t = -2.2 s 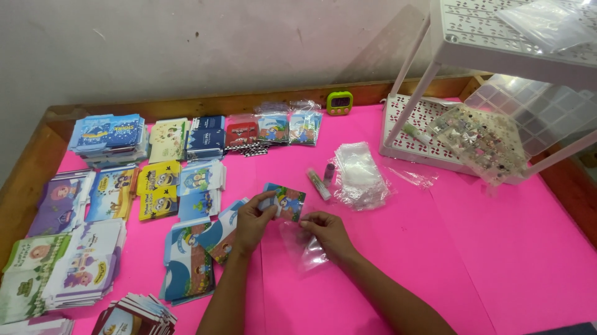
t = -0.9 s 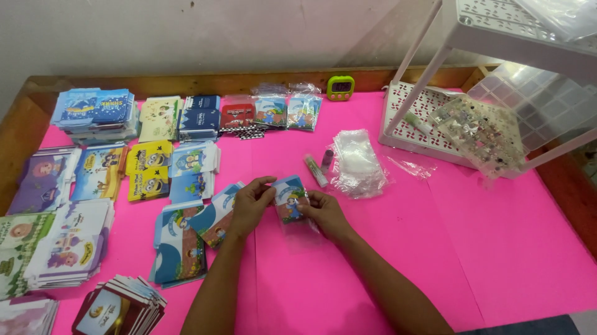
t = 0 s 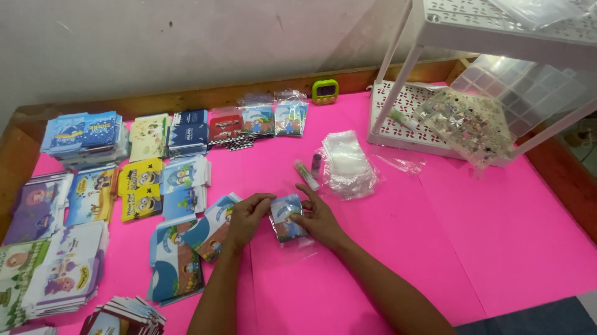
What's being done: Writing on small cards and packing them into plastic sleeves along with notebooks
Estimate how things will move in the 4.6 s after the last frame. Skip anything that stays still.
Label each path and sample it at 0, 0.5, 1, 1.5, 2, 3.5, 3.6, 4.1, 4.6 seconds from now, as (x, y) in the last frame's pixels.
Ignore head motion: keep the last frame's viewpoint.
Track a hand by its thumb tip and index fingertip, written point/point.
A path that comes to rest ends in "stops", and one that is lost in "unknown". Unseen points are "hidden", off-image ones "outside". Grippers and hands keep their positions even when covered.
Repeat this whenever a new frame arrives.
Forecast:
small folded blue cartoon envelope: (288, 218) (285, 210) (289, 214) (286, 214) (281, 208) (283, 216) (283, 216) (286, 215) (285, 204)
clear plastic sleeve: (292, 228) (288, 216) (289, 214) (285, 213) (279, 206) (281, 214) (281, 213) (284, 212) (284, 198)
left hand: (269, 202)/(275, 197) (269, 204)/(269, 196) (275, 206)/(274, 196) (274, 201)/(275, 197) (271, 201)/(269, 192) (269, 199)/(274, 196) (270, 200)/(273, 195) (274, 207)/(277, 194) (272, 204)/(260, 176)
right hand: (292, 220)/(298, 183) (291, 219)/(288, 201) (288, 216)/(286, 197) (288, 215)/(284, 201) (284, 216)/(283, 212) (290, 216)/(285, 199) (290, 215)/(287, 198) (289, 213)/(286, 196) (297, 203)/(294, 187)

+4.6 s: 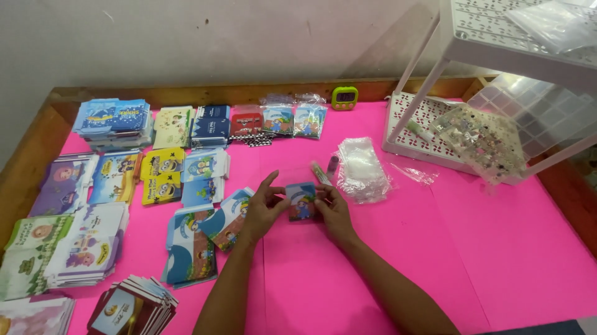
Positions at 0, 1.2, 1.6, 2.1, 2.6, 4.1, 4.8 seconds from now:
small folded blue cartoon envelope: (301, 202) (284, 162) (266, 126) (283, 119) (279, 120) stops
clear plastic sleeve: (300, 196) (282, 158) (264, 121) (284, 114) (279, 117) stops
unfolded cartoon envelope with white back: (229, 220) (229, 220) (229, 220) (229, 220) (229, 220) (234, 215) (295, 217)
left hand: (288, 201)/(278, 173) (279, 176)/(275, 168) (262, 145)/(261, 136) (281, 131)/(276, 123) (281, 141)/(284, 142) (270, 205)/(256, 195) (274, 203)/(273, 197)
right hand: (312, 202)/(311, 187) (309, 205)/(306, 200) (313, 203)/(309, 197) (312, 204)/(308, 198) (312, 204)/(307, 198) (319, 197)/(321, 185) (322, 191)/(319, 172)

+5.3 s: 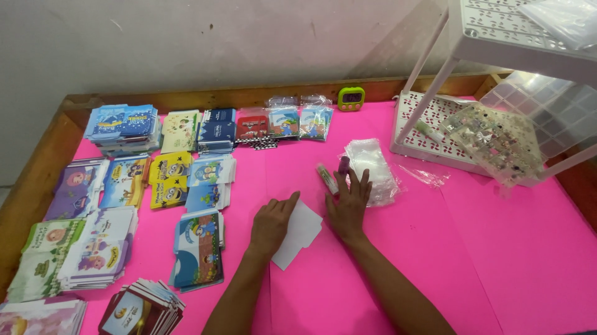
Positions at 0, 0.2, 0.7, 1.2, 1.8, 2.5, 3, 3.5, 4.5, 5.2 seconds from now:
purple and white glue stick: (342, 167) (331, 180) (320, 195) (316, 206) (308, 209) (298, 212) (294, 209) (302, 203) (322, 194) (311, 194)
left hand: (288, 207)/(298, 192) (291, 206)/(302, 191) (280, 215)/(280, 196) (292, 231)/(282, 185) (293, 233)/(284, 187) (292, 231)/(286, 187) (291, 231)/(285, 187) (291, 232)/(286, 189) (289, 224)/(294, 212) (290, 225)/(293, 217)
right hand: (326, 194)/(333, 172) (330, 191)/(328, 189) (323, 202)/(323, 191) (320, 205)/(322, 200) (307, 213)/(317, 200) (294, 218)/(296, 200) (293, 214)/(291, 196) (300, 209)/(300, 191) (316, 197)/(322, 177) (311, 197)/(309, 180)

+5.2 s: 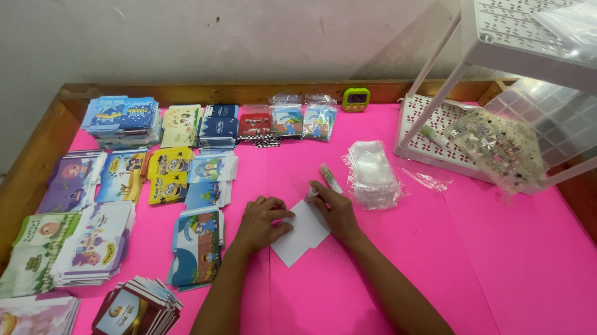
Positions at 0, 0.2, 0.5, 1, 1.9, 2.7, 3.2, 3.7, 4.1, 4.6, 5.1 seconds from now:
purple and white glue stick: (312, 195) (312, 194) (316, 198) (328, 204) (334, 211) (352, 198) (345, 200) stops
left hand: (290, 226)/(293, 217) (289, 225)/(292, 216) (290, 225)/(293, 217) (290, 223)/(292, 215) (290, 223)/(293, 215) (288, 219)/(292, 210) (294, 220)/(288, 206) (293, 220)/(292, 209) (292, 216)/(294, 214) (292, 218)/(308, 204) (292, 217)/(305, 202)
right hand: (313, 198)/(311, 181) (313, 197)/(310, 179) (319, 200)/(314, 183) (328, 209)/(325, 191) (337, 218)/(331, 197) (347, 211)/(352, 192) (336, 213)/(344, 197) (323, 225)/(327, 223) (313, 238)/(319, 228) (311, 238)/(315, 230) (314, 237)/(315, 232)

